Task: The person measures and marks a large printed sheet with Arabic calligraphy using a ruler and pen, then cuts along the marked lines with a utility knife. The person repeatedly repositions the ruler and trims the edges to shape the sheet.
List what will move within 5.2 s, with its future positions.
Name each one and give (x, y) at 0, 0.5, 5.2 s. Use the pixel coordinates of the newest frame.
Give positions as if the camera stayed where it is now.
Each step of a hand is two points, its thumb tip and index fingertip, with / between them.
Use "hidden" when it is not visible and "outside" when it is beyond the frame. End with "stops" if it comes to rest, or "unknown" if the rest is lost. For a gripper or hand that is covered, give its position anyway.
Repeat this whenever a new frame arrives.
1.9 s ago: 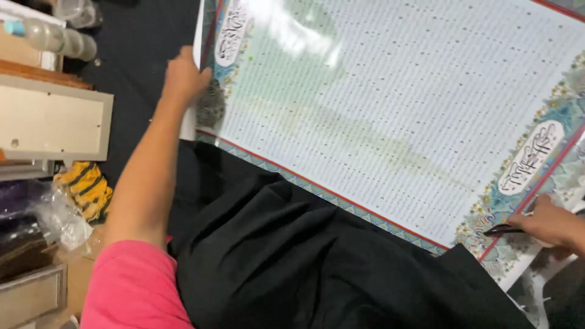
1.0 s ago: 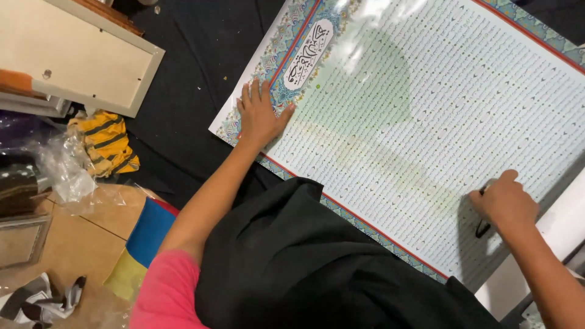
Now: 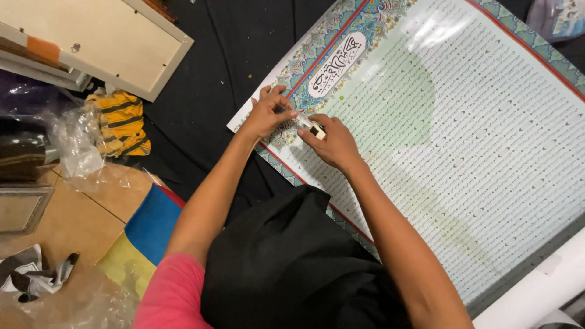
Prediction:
white and blue tape measure: (315, 131) (371, 162) outside
left hand: (298, 115)/(290, 111) (296, 99)/(289, 96) (256, 115)/(269, 100)
right hand: (300, 130)/(311, 118) (366, 160)/(360, 160) (514, 321)/outside

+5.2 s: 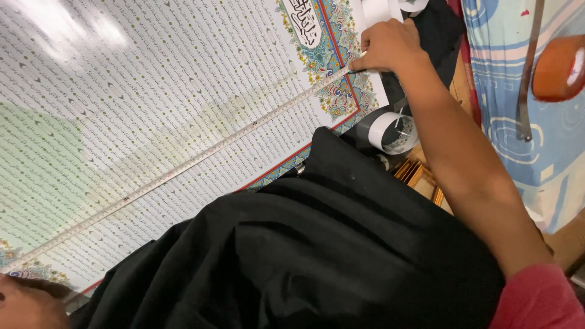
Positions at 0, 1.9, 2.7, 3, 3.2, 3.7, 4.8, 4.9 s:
large Arabic calligraphy poster: (155, 110) (155, 110) (183, 67) (187, 64) (186, 73) (187, 70) (171, 54) (174, 54)
white and blue tape measure: (367, 57) (379, 47) (447, 58) (426, 57) (413, 54) (428, 22) stops
right hand: (349, 68)/(367, 56) (376, 60)/(371, 50) (448, 52)/(441, 50) (423, 51)/(417, 50) (415, 47)/(415, 37) outside outside outside

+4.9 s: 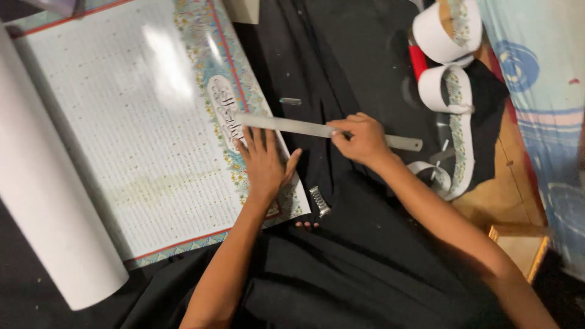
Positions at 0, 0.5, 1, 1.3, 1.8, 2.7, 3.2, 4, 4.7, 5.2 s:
large Arabic calligraphy poster: (142, 137) (147, 145) (158, 153) (142, 141) (142, 141) (141, 141) (180, 114) stops
steel ruler: (327, 132) (333, 142) (343, 140) (336, 141) (336, 141) (324, 154) (345, 155) stops
left hand: (297, 153)/(271, 127) (307, 146)/(296, 127) (319, 164)/(310, 138) (333, 245)/(331, 223) (353, 225)/(331, 218) (311, 181)/(284, 134) (354, 194)/(348, 155) (363, 305)/(342, 280) (358, 322)/(325, 305) (406, 298)/(371, 262)
right hand: (335, 130)/(330, 126) (433, 153)/(421, 145) (345, 286)/(333, 274) (405, 187)/(406, 186) (382, 223)/(376, 219) (337, 144)/(333, 131) (399, 288)/(397, 278) outside (312, 289)/(312, 282) (354, 251)/(365, 232)

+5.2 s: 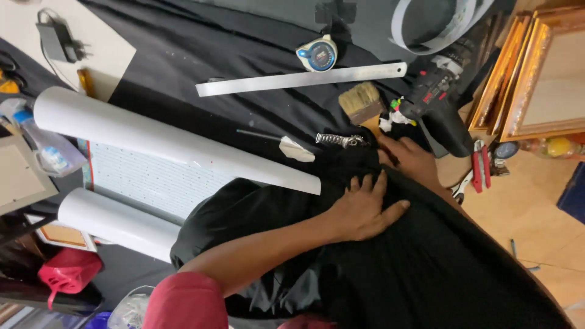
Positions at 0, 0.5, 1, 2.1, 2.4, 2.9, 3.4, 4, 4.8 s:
large Arabic calligraphy poster: (151, 178) (151, 178) (142, 199) (178, 210) (182, 212) (183, 211) (196, 210) (198, 204) (198, 204)
steel ruler: (302, 80) (302, 80) (290, 79) outside (310, 109) (240, 28) (258, 24) (244, 27) (252, 24)
gray pen with blue end: (261, 134) (254, 134) (245, 77) (220, 17) (278, 129) (236, 58) (236, 67) (238, 79) (233, 78)
clear pen cap: (209, 85) (209, 85) (209, 85) (216, 72) (166, 8) (166, 8) (166, 8) hidden hidden
small white rag: (296, 149) (296, 149) (296, 149) (296, 149) (292, 138) outside stops
left hand: (409, 208)/(381, 174) (275, 218)/(263, 238) (221, 170)/(205, 163) (253, 144)/(203, 137) (247, 157)/(199, 143) (261, 128)/(209, 128) (241, 127)/(219, 125) (238, 128)/(213, 132) (238, 125)/(211, 129)
right hand: (380, 160)/(377, 135) (270, 139)/(272, 138) (259, 97)/(253, 77) (221, 45)/(233, 26) (279, 143)/(286, 123) (235, 74)/(221, 59) (233, 84)/(206, 61) (232, 80)/(215, 81) (229, 77)/(216, 82)

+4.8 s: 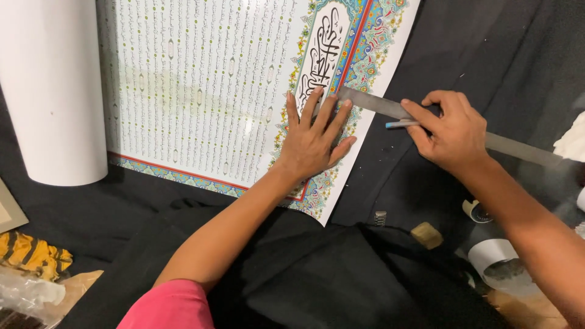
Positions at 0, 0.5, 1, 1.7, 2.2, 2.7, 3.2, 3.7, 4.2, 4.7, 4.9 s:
steel ruler: (452, 130) (451, 125) (450, 126) (451, 126) (453, 123) (452, 121) stops
gray pen with blue end: (409, 123) (406, 129) (405, 130) (407, 133) (435, 78) (432, 93) (432, 93) (404, 95) (399, 98) stops
left hand: (356, 136)/(349, 104) (354, 136)/(349, 105) (353, 137)/(348, 105) (353, 136)/(355, 106) (355, 133)/(357, 104) (355, 132)/(356, 102) (354, 131)/(356, 99) stops
right hand: (408, 116)/(404, 103) (405, 115)/(403, 104) (404, 115)/(401, 104) (402, 116)/(401, 104) (415, 69)/(393, 81) (403, 84)/(392, 87) (398, 84)/(391, 86) (370, 90)/(371, 85) stops

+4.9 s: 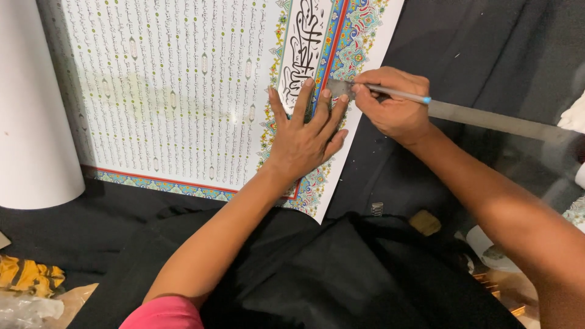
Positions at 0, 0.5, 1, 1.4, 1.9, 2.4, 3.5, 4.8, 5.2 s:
steel ruler: (450, 111) (450, 112) (452, 114) (449, 121) (424, 203) (412, 234) (409, 231) (396, 236) (395, 235)
gray pen with blue end: (389, 91) (391, 90) (410, 96) (438, 123) (400, 205) (383, 223) (377, 220) (340, 220) (340, 217)
left hand: (347, 128)/(349, 95) (347, 128)/(349, 95) (349, 130)/(349, 99) (334, 214)/(332, 162) (322, 212)/(301, 168) (309, 214)/(296, 174) (302, 208)/(298, 180) stops
right hand: (357, 82)/(356, 82) (356, 82)/(357, 81) (386, 84)/(376, 74) (423, 117)/(418, 108) (388, 200)/(380, 194) (374, 216)/(362, 215) (370, 216)/(357, 213) (322, 208)/(320, 206) (323, 205)/(318, 203)

